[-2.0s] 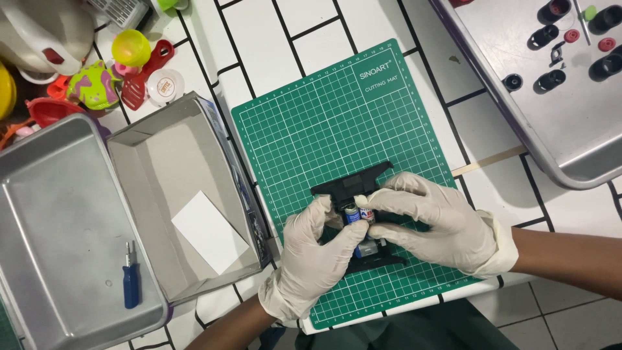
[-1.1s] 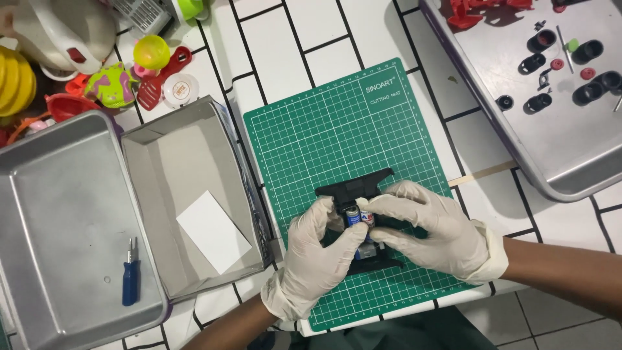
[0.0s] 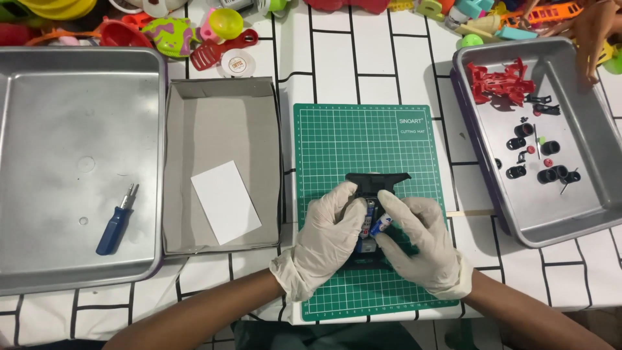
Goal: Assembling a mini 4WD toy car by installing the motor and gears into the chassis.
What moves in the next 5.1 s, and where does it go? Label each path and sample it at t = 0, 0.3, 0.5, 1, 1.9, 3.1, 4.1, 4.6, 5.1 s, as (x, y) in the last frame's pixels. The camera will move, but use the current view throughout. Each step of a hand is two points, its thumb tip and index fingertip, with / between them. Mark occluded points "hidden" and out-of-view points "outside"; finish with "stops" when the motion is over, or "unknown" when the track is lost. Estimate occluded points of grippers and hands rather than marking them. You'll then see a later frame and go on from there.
blue and white AA battery: (367, 220) (367, 223) (367, 227) (369, 229) (402, 230) (400, 228) (422, 160) (412, 178) (400, 187)
blue and white AA battery: (381, 226) (377, 224) (375, 225) (372, 234) (400, 239) (407, 239) (420, 172) (415, 193) (405, 196)
left hand: (364, 199)/(367, 212) (365, 200)/(367, 208) (366, 200)/(378, 179) (367, 200)/(384, 178) (363, 199)/(370, 177) (365, 199)/(373, 185) (352, 174)/(345, 194) (412, 196)/(391, 181) (410, 200)/(401, 187)
right hand: (381, 228)/(387, 200) (370, 228)/(376, 200) (375, 229)/(380, 210) (374, 244)/(381, 231) (406, 228)/(396, 198) (413, 223)/(407, 202) (437, 159)/(431, 151) (422, 174)/(421, 160) (411, 189)/(410, 168)

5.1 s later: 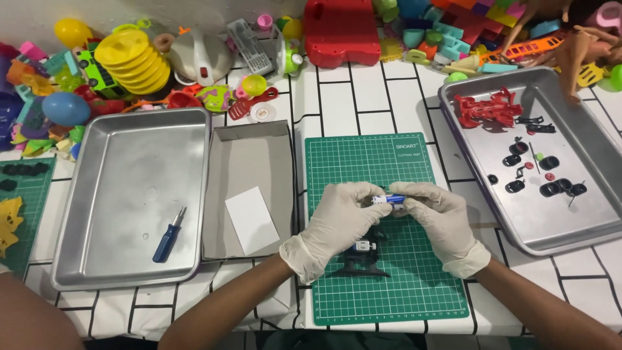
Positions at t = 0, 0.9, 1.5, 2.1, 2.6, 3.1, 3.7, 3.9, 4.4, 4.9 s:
black toy car chassis: (363, 239) (363, 239) (363, 239) (363, 239) (375, 238) (382, 230) (392, 235) (387, 234) (390, 230) (388, 228)
blue and white AA battery: (388, 199) (162, 230) (149, 227) stops
blue and white AA battery: (392, 206) (168, 236) (157, 239) stops
tiny black plastic piece: (518, 138) (518, 138) (518, 138) (518, 138) hidden hidden hidden hidden (425, 181) (402, 192)
left hand: (393, 207)/(387, 198) (155, 235)/(156, 241) (252, 245)/(244, 248) (352, 216)/(327, 223) (366, 222)/(349, 232) (377, 220)/(369, 210) (382, 223)/(386, 212) (382, 222)/(390, 206) (384, 219)/(390, 210) (380, 213)/(368, 228)
right hand: (397, 200)/(397, 184) (415, 185)/(399, 184) (413, 185)/(401, 183) (591, 125)/(582, 121) (559, 140)/(547, 137) (507, 138)/(538, 130) (516, 131)/(521, 131) (519, 125)/(518, 119) (429, 180)/(427, 162) (408, 205)/(412, 197)

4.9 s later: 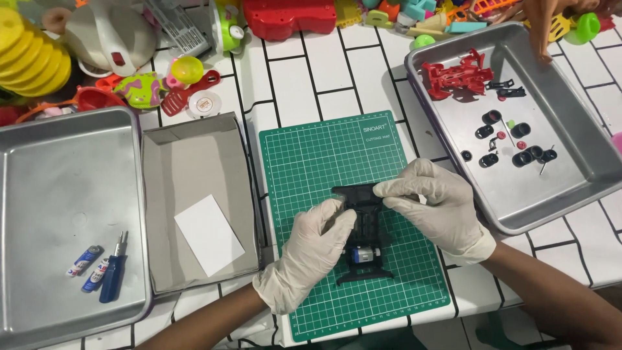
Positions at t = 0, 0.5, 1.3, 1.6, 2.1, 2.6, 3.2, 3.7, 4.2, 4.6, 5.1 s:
tiny black plastic piece: (375, 192) (361, 207) (356, 209) hidden hidden hidden hidden hidden hidden hidden hidden
black plastic gear cover: (511, 92) (511, 92) (511, 92) (511, 92) (511, 92) (511, 92) (511, 92) (511, 92) (508, 98) (465, 123) (355, 205)
left hand: (353, 214)/(341, 234) (351, 214)/(337, 235) (354, 214)/(352, 214) (344, 209)/(344, 213) (349, 212)/(346, 192) (352, 215)/(350, 197) (343, 209)/(341, 221) (350, 216)/(355, 219) (345, 209)/(349, 222) (349, 212)/(353, 224) (346, 212)/(355, 213)
right hand: (383, 203)/(387, 196) (369, 206)/(370, 202) (366, 204)/(363, 205) (381, 200)/(387, 179) (366, 207)/(365, 169) (366, 210)/(362, 180) (416, 166)/(411, 139) (542, 104)/(528, 82) (523, 107)/(523, 102) (473, 127)/(462, 105) (381, 205)/(371, 201)

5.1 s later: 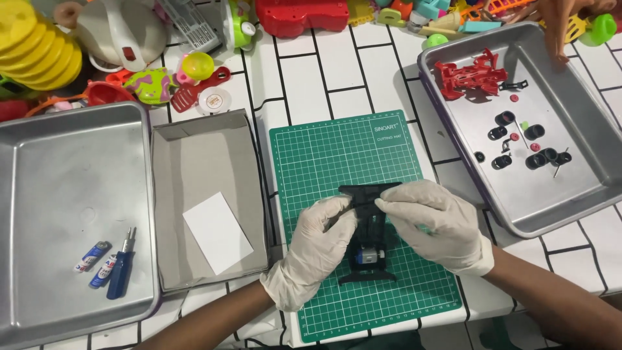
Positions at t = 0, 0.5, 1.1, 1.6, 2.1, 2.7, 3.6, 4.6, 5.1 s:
black toy car chassis: (368, 233) (371, 231) (369, 233) (370, 235) (372, 243) (369, 246) (369, 240) (371, 235) (373, 237)
left hand: (359, 212)/(367, 213) (354, 212)/(360, 201) (351, 214)/(354, 196) (350, 217)/(356, 196) (357, 210)/(361, 216) (354, 212)/(355, 225) (356, 210)/(352, 218) (362, 210)/(369, 212) (362, 212)/(362, 215)
right hand: (395, 205)/(385, 201) (381, 206)/(384, 205) (382, 209)/(385, 207) (383, 213)/(386, 196) (383, 217)/(382, 194) (381, 225)/(383, 202) (392, 208)/(383, 192) (384, 203)/(385, 209) (386, 205)/(385, 211)

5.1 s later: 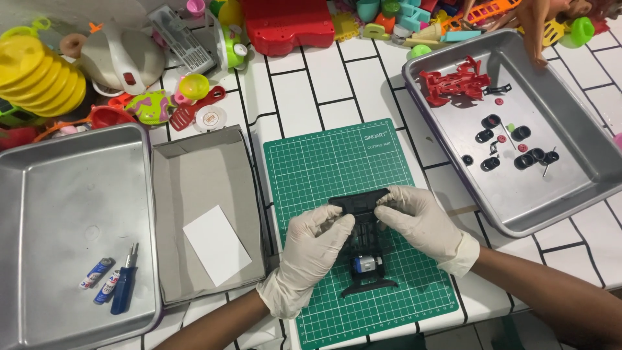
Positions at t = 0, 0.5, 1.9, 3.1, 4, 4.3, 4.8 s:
black toy car chassis: (364, 242) (368, 242) (367, 251) (399, 270) (373, 232) (371, 235) (367, 243)
left hand: (352, 218)/(352, 221) (354, 220)/(355, 218) (355, 221)/(332, 249) (375, 275)/(382, 254) (368, 224)/(363, 213) (361, 219)/(361, 203) (348, 218)/(349, 204)
right hand: (376, 210)/(376, 216) (378, 208)/(378, 216) (377, 218)/(381, 227) (396, 269)/(384, 248) (363, 219)/(367, 210) (359, 224)/(358, 206) (375, 218)/(391, 173)

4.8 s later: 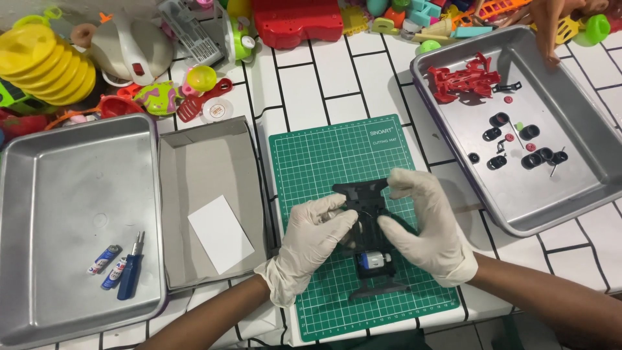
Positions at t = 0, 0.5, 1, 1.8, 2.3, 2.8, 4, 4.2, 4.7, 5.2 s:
black toy car chassis: (369, 239) (373, 251) (367, 249) (388, 165) (378, 186) (367, 176) (381, 186) (384, 187) (386, 180) (368, 235)
left hand: (351, 214)/(352, 199) (360, 222)/(356, 209) (355, 216)/(354, 212) (349, 210)/(358, 243) (368, 232)/(365, 229) (359, 221)/(362, 217) (368, 232)/(370, 225) (368, 233)/(368, 234) (353, 211)/(350, 174) (359, 225)/(355, 195)
right hand: (379, 214)/(396, 169) (366, 225)/(367, 185) (372, 226)/(374, 187) (388, 204)/(389, 184) (375, 221)/(374, 197) (378, 222)/(373, 199) (376, 220)/(365, 213) (375, 221)/(363, 215) (379, 212)/(375, 206) (393, 195)/(380, 195)

